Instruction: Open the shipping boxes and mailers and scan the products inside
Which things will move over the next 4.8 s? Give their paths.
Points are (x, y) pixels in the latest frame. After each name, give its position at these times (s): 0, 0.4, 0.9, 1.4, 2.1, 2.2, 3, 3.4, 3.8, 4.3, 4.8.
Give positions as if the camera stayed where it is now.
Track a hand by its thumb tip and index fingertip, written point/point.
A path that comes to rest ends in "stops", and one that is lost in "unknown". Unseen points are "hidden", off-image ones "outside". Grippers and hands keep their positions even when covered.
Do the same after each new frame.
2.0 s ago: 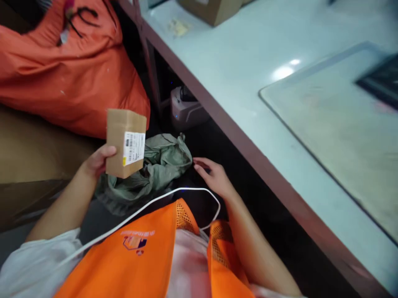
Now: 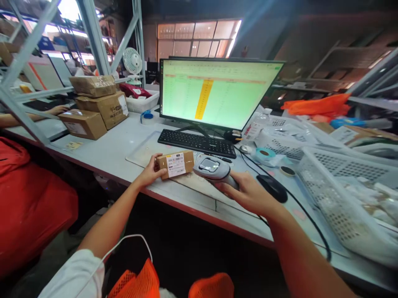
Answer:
small cardboard box: (175, 164) (172, 164) (171, 164) (173, 164) (179, 169) (180, 169) (181, 170) (181, 170) (173, 161) (179, 168) (179, 168)
gray barcode scanner: (216, 170) (243, 173) (256, 183) stops
black and yellow utility knife: (219, 185) (219, 185) (219, 185) (219, 185) (218, 175) (210, 167) (209, 167) (209, 167) (197, 186) (208, 166) (207, 166)
left hand: (167, 170)/(161, 156) (164, 165)/(159, 155) (163, 164)/(158, 155) (165, 170)/(160, 155) (167, 171)/(163, 152) (171, 179)/(164, 152) (172, 182)/(167, 157) (171, 182)/(166, 157) (169, 175)/(159, 155) (169, 181)/(164, 155) (169, 181)/(164, 154)
right hand: (215, 183)/(215, 183) (240, 180)/(248, 176) (220, 151)/(218, 145) (208, 154)/(209, 149) (209, 165)/(204, 168) (203, 161)/(201, 165) (205, 163)/(202, 166) (205, 164)/(203, 167) (198, 179)/(199, 184) (206, 163)/(202, 162) (204, 164)/(202, 163)

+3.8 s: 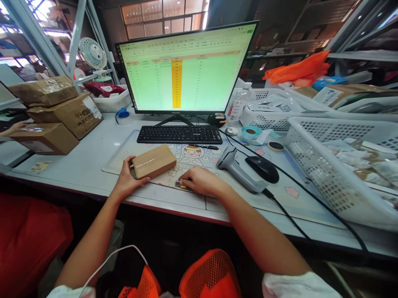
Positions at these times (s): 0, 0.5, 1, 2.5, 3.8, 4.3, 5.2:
small cardboard box: (154, 162) (161, 169) (160, 169) (162, 175) (154, 173) (154, 174) (143, 173)
black and yellow utility knife: (183, 185) (192, 161) (191, 161) (193, 158) (186, 164) (185, 168) (171, 158)
left hand: (151, 180)/(137, 158) (151, 186)/(141, 158) (151, 186)/(140, 158) (163, 225)/(157, 190) (153, 191)/(134, 161) (152, 192)/(133, 164) (149, 185)/(128, 162)
right hand: (183, 178)/(185, 182) (188, 158)/(185, 157) (187, 160)/(186, 158) (185, 161)/(189, 156) (183, 166)/(179, 156) (184, 171)/(179, 162) (151, 171)/(141, 168)

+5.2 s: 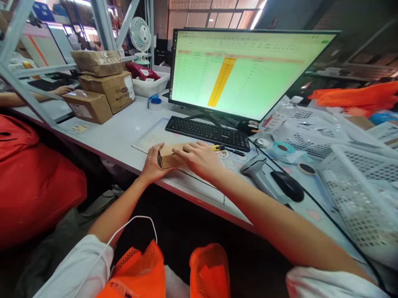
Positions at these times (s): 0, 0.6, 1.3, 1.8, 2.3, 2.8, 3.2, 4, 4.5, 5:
small cardboard box: (173, 156) (173, 156) (180, 160) (172, 159) (179, 159) (182, 160) (180, 160) (174, 160) (180, 159) (181, 156)
black and yellow utility knife: (213, 148) (206, 149) (217, 156) (205, 160) (217, 160) (246, 182) (241, 175) stops
left hand: (176, 169)/(164, 143) (175, 167)/(163, 145) (175, 168)/(167, 147) (174, 166)/(166, 148) (175, 167)/(167, 147) (175, 165)/(171, 147) (182, 158)/(181, 151) (181, 142)/(177, 149) (182, 141)/(181, 138) (178, 162)/(176, 159)
right hand: (184, 157)/(175, 152) (185, 156)/(179, 152) (215, 158)/(213, 150) (173, 160)/(169, 155) (207, 163)/(199, 155) (212, 166)/(211, 160) (184, 171)/(181, 162) (184, 164)/(182, 156) (187, 188)/(182, 176) (192, 163)/(185, 161)

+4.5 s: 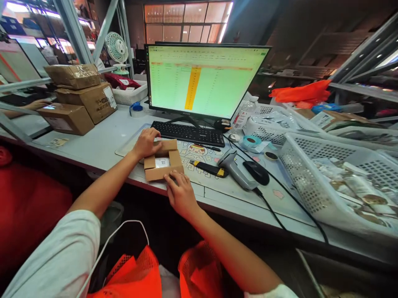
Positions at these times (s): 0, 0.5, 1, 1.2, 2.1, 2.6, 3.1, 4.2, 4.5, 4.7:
small cardboard box: (163, 161) (163, 158) (164, 156) (167, 157) (141, 147) stops
pink and white product packet: (162, 163) (162, 163) (168, 156) (173, 154) (177, 140) (197, 148) (192, 149) (187, 151) stops
left hand: (162, 144)/(161, 142) (160, 164)/(158, 161) (161, 160)/(161, 157) (165, 157)/(164, 157) (176, 153)/(172, 146) (181, 159)/(177, 160) (181, 163)/(175, 147) (171, 153)/(169, 150) (172, 153)/(170, 157) (171, 153)/(168, 158)
right hand: (169, 187)/(164, 177) (171, 163)/(165, 162) (177, 154)/(172, 152) (184, 153)/(179, 145) (184, 135)/(182, 138) (206, 142)/(203, 147) (201, 154)/(196, 141) (198, 149)/(199, 148) stops

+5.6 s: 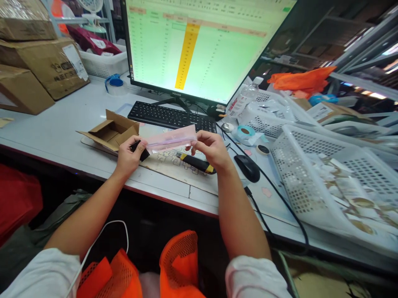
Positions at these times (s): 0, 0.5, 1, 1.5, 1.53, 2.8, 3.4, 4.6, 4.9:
gray barcode scanner: hidden hidden hidden hidden hidden (222, 158) (211, 166) (217, 152) (222, 159)
pink and white product packet: (168, 140) (172, 144) (173, 142) (172, 143) (172, 143) (178, 143) (175, 145) (173, 147) (171, 148)
left hand: (147, 141)/(145, 144) (157, 151)/(153, 150) (156, 151)/(153, 153) (157, 151)/(152, 146) (156, 151)/(152, 144) (167, 153)/(167, 153) (168, 152)/(168, 154) (173, 153)/(173, 150) (168, 151)/(169, 149)
right hand: (189, 142)/(192, 145) (190, 143)/(192, 145) (190, 142)/(188, 137) (192, 139)/(189, 136) (192, 138)/(190, 137) (218, 164)/(226, 161) (213, 178)/(212, 176) (216, 160)/(223, 148) (222, 151)/(234, 139)

